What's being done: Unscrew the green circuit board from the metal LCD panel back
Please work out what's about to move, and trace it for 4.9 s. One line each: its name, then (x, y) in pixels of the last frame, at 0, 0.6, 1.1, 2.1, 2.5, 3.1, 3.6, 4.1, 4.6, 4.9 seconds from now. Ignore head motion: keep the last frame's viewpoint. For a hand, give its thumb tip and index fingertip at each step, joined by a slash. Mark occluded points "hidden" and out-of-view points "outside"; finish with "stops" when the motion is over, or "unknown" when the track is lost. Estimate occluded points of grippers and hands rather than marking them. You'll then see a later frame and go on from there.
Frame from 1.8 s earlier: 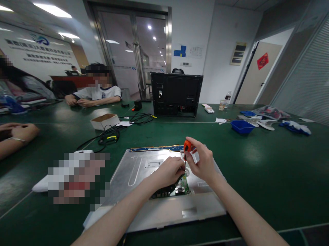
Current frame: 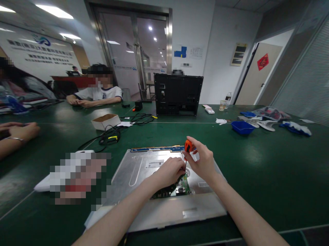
orange-handled screwdriver: (188, 148) (190, 148) (195, 145) (195, 144) (193, 145) (200, 148) (196, 155) stops
left hand: (183, 172)/(184, 174) (182, 172)/(183, 174) (170, 151)/(170, 153) (175, 182)/(178, 184) (183, 191)/(187, 194) (184, 199)/(190, 194) (195, 220)/(194, 200) stops
right hand: (185, 151)/(186, 138) (187, 150)/(188, 138) (191, 147)/(194, 135) (190, 146)/(193, 135) (189, 147)/(191, 136) (196, 150)/(199, 138) (192, 154)/(194, 144) stops

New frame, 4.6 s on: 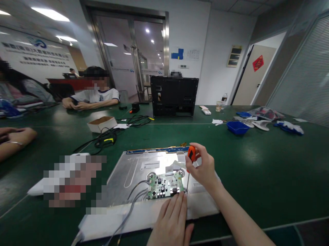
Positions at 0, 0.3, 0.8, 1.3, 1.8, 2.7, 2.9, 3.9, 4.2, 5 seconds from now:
orange-handled screwdriver: (191, 156) (190, 157) (189, 156) (189, 156) (191, 156) (188, 160) (187, 161) (186, 163) (188, 166) (189, 165)
right hand: (188, 156)/(189, 146) (186, 157)/(187, 147) (186, 156)/(188, 147) (186, 156)/(187, 147) (187, 156)/(189, 146) (184, 160)/(186, 149) (184, 160)/(185, 150) (181, 164)/(184, 154) (180, 164)/(185, 156) (186, 166)/(184, 157)

